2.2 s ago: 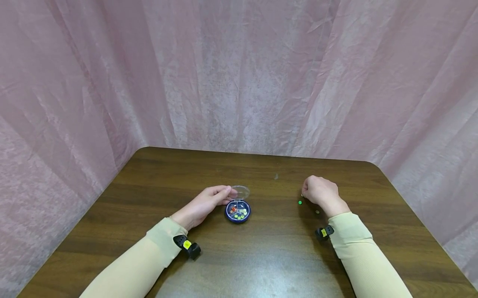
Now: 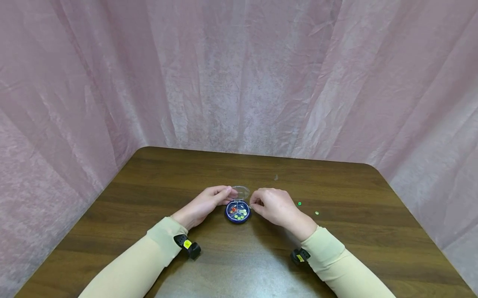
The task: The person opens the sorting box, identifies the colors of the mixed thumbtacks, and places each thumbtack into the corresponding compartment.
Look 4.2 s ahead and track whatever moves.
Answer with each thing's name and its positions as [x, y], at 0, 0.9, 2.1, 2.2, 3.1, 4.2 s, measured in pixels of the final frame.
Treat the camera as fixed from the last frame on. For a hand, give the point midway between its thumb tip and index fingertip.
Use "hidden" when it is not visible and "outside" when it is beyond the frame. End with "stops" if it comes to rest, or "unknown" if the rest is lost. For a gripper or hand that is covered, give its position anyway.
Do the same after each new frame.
right hand: [250, 205] [244, 209] [244, 209] [245, 209] [269, 202] [294, 198]

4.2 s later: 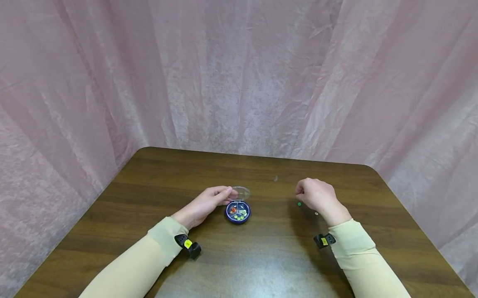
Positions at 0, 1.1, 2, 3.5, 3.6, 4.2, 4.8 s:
bright green thumbtack: [299, 204] hidden hidden hidden [291, 203] [280, 199] [260, 204]
right hand: [295, 198] [303, 203] [294, 206] [297, 204] [294, 202] [281, 198] [261, 204]

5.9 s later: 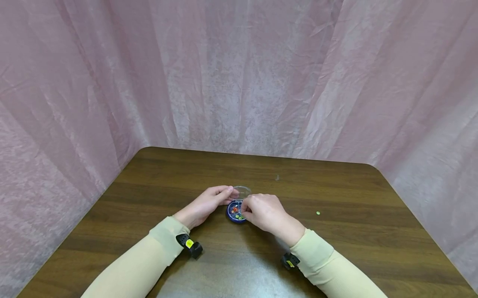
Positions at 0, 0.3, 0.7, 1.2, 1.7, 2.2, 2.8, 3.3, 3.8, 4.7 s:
right hand: [242, 213] [242, 213] [242, 213] [242, 213] [245, 212] [266, 205] [294, 201] [309, 200] [314, 209] [319, 210]

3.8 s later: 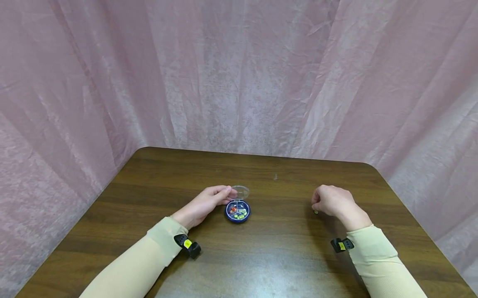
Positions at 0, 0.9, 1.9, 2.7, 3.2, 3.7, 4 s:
light green thumbtack: [316, 212] hidden [305, 200] [288, 197] [264, 202] [241, 206] [234, 210]
right hand: [312, 208] [317, 209] [305, 199] [287, 195] [263, 200] [241, 206] [236, 211]

